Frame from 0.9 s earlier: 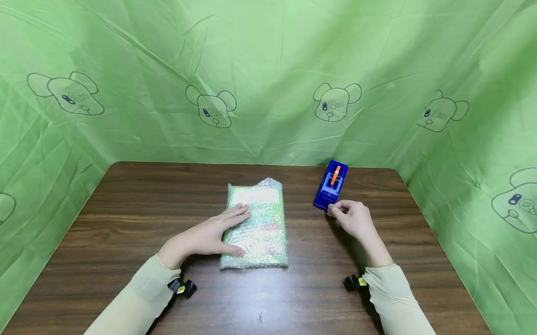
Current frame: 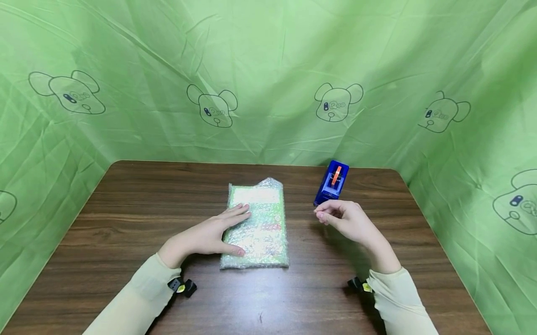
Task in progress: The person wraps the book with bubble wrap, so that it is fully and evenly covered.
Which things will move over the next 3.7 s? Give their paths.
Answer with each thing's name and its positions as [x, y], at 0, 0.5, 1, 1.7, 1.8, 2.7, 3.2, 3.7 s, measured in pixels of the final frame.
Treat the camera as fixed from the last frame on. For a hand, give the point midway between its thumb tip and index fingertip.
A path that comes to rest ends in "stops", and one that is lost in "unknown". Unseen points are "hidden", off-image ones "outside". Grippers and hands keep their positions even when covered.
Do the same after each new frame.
small strip of clear tape: [315, 210] [309, 207] [297, 207] [277, 207] [274, 209] [265, 211] stops
right hand: [317, 216] [310, 215] [299, 213] [276, 213] [274, 214] [266, 216] [267, 218] [273, 217]

